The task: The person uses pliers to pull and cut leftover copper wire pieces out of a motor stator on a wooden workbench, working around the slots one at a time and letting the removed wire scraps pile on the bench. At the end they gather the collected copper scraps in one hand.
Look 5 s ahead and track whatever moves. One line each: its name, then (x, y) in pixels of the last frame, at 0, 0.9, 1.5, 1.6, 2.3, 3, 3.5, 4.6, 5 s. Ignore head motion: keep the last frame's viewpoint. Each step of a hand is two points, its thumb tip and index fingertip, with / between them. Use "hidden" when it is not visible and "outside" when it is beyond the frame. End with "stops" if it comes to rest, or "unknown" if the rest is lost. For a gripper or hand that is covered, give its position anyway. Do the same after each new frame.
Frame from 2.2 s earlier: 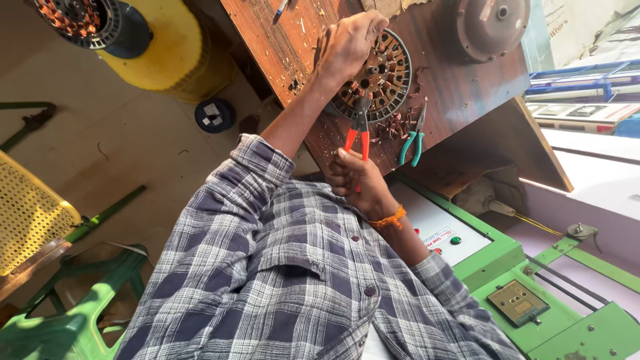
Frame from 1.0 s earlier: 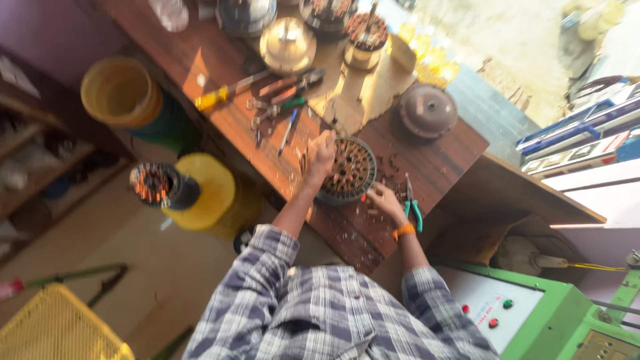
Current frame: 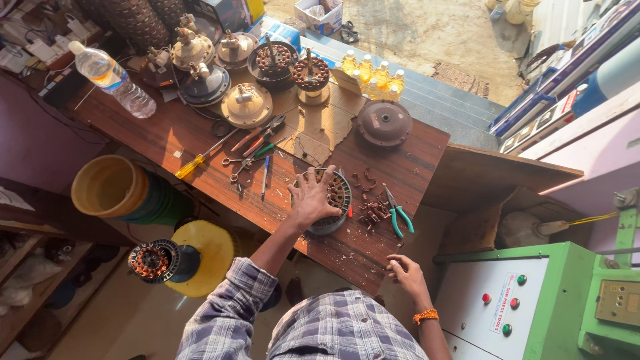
teal-handled long-nose pliers: (396, 209) (396, 209) (396, 209) (396, 209) (396, 209) (396, 220) (369, 228) (354, 236) (358, 241)
round slotted motor stator with shaft and copper remnants: (325, 192) (325, 195) (333, 204) (328, 202) (314, 207) (314, 207) (318, 207) (331, 209) (344, 213)
left hand: (340, 216)/(332, 164) (337, 214)/(297, 173) (246, 219)/(240, 210) (241, 222)/(226, 214) (249, 212)/(253, 210) (262, 224)/(266, 223) (311, 179)/(305, 182) (342, 178)/(333, 181) (360, 183)/(349, 185)
right hand: (393, 262)/(388, 259) (367, 184)/(360, 174) (330, 191)/(335, 199) (322, 191)/(327, 197) (401, 259)/(396, 261) (380, 226)/(391, 205) (372, 235)/(371, 222) (347, 252)/(354, 248) (359, 249)/(348, 250)

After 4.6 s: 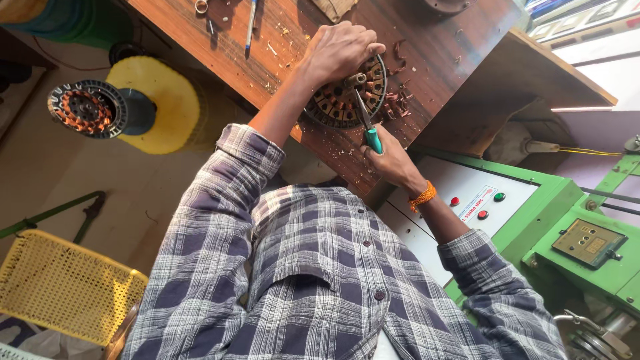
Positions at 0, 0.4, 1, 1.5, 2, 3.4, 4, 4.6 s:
teal-handled long-nose pliers: (368, 127) (378, 137) (387, 131) (392, 133) (390, 131) (380, 144) (407, 148) (387, 141)
round slotted motor stator with shaft and copper remnants: (348, 86) (364, 95) (369, 87) (382, 90) (378, 97) (361, 103) stops
left hand: (380, 45)/(363, 47) (403, 61)/(382, 58) (407, 49)/(384, 50) (417, 51)/(395, 54) (415, 50)/(390, 57) (399, 69)/(376, 69) (381, 56)/(361, 56) (374, 59)/(360, 66)
right hand: (361, 149)/(368, 144) (386, 157)/(369, 152) (404, 155)/(390, 151) (395, 155)/(398, 145) (395, 162)/(389, 155) (376, 178)/(373, 176) (396, 165)/(404, 165) (403, 170)/(406, 149)

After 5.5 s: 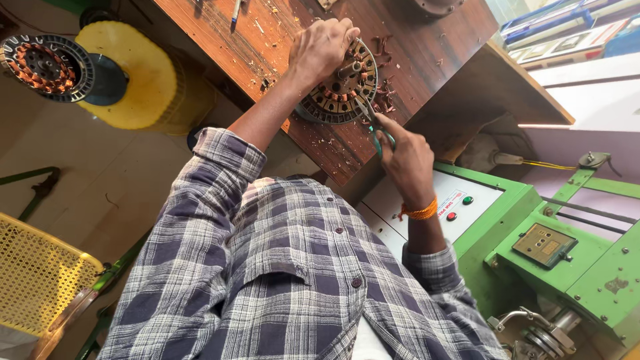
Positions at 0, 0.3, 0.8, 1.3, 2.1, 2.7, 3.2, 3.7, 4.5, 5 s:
teal-handled long-nose pliers: (374, 124) (367, 123) (365, 117) (368, 124) (365, 121) (385, 138) (384, 128) (369, 118) (362, 112) (365, 123)
round slotted motor stator with shaft and copper remnants: (339, 80) (341, 77) (340, 77) (348, 78) (347, 76) (347, 74) (340, 77) (339, 68) (338, 67) (344, 69)
left hand: (357, 27)/(344, 30) (361, 30)/(346, 33) (359, 25)/(345, 32) (366, 26)/(355, 34) (362, 22)/(346, 30) (359, 23)/(337, 28) (344, 24)/(326, 30) (343, 8)/(330, 24) (347, 8)/(335, 19) (355, 10)/(339, 23)
right hand: (379, 135)/(379, 114) (370, 131)/(374, 106) (364, 122)/(375, 104) (370, 139)/(364, 144) (366, 144)/(364, 143) (377, 147)/(383, 147) (386, 137)/(391, 121) (373, 130)/(375, 109) (363, 122)/(368, 104) (366, 131)/(358, 140)

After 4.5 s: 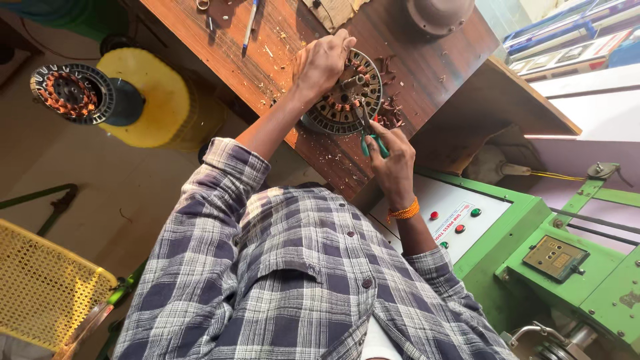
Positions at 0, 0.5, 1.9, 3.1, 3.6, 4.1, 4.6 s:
teal-handled long-nose pliers: (368, 131) (371, 141) (382, 157) (358, 126) (358, 140) (396, 132) (384, 144)
left hand: (352, 35)/(340, 45) (359, 37)/(345, 48) (342, 40)/(329, 58) (346, 42)/(352, 37) (354, 50)/(340, 25) (349, 44)/(334, 17) (323, 41)/(321, 44)
right hand: (369, 141)/(373, 123) (372, 149)/(365, 158) (371, 153)/(379, 160) (356, 135)/(362, 122) (363, 157)/(355, 161) (383, 145)/(382, 150) (382, 147)/(391, 135)

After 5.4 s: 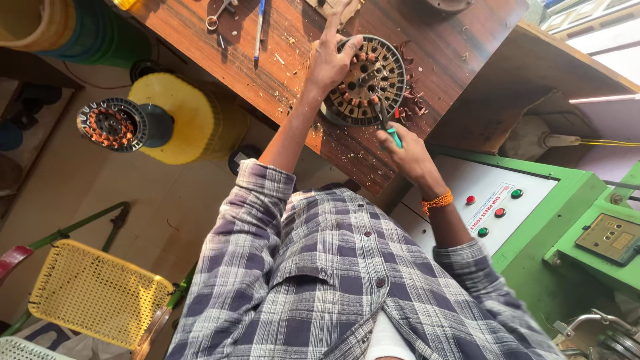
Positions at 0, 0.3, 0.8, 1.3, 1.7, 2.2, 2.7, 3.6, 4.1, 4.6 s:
teal-handled long-nose pliers: (387, 126) (386, 137) (394, 134) (393, 141) (424, 142) (403, 144) (394, 138) (398, 138) (399, 140) (396, 145)
round slotted motor stator with shaft and copper remnants: (366, 79) (372, 84) (379, 81) (377, 82) (372, 88) (368, 91) (368, 88) (374, 89) stops
left hand: (359, 37)/outside (368, 44)/(346, 6) (371, 39)/(354, 15) (370, 42)/(351, 18) (351, 53)/(337, 40) (358, 57)/(367, 54) (363, 50)/(369, 48) (369, 52)/(375, 49) (372, 54)/(379, 48) (373, 56)/(360, 12)
right hand: (379, 133)/(387, 140) (389, 147)/(381, 153) (382, 149)/(376, 150) (386, 152)/(376, 149) (411, 141)/(421, 146) (412, 158)/(416, 140) (395, 147)/(397, 130) (400, 145)/(395, 147) (390, 156)/(386, 156) (406, 162)/(397, 153)

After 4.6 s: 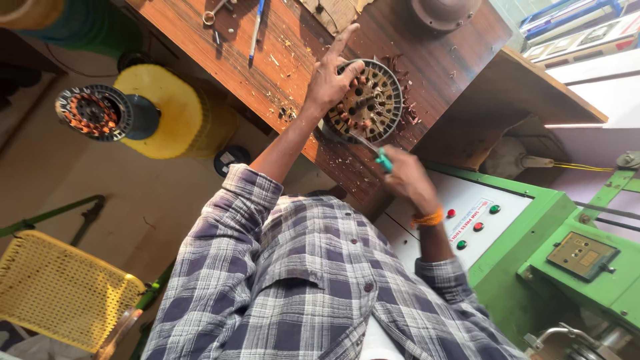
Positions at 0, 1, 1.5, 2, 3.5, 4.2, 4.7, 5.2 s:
teal-handled long-nose pliers: (378, 153) (375, 151) (376, 136) (369, 131) (399, 144) (391, 142) (374, 135) (375, 143)
round slotted motor stator with shaft and copper remnants: (364, 100) (350, 93) (352, 87) (352, 85) (366, 90) (357, 91) (354, 85) (362, 85)
left hand: (361, 64)/(350, 21) (344, 57)/(352, 54) (343, 52)/(349, 50) (348, 48)/(355, 49) (350, 53)/(336, 33) (348, 55)/(356, 51) (351, 51)/(358, 49) (355, 50)/(346, 14)
right hand: (387, 170)/(379, 161) (385, 161)/(388, 144) (376, 147)/(379, 128) (370, 141)/(378, 125) (390, 153)/(390, 153) (394, 154)/(400, 136) (373, 140)/(381, 125) (380, 150)/(374, 161)

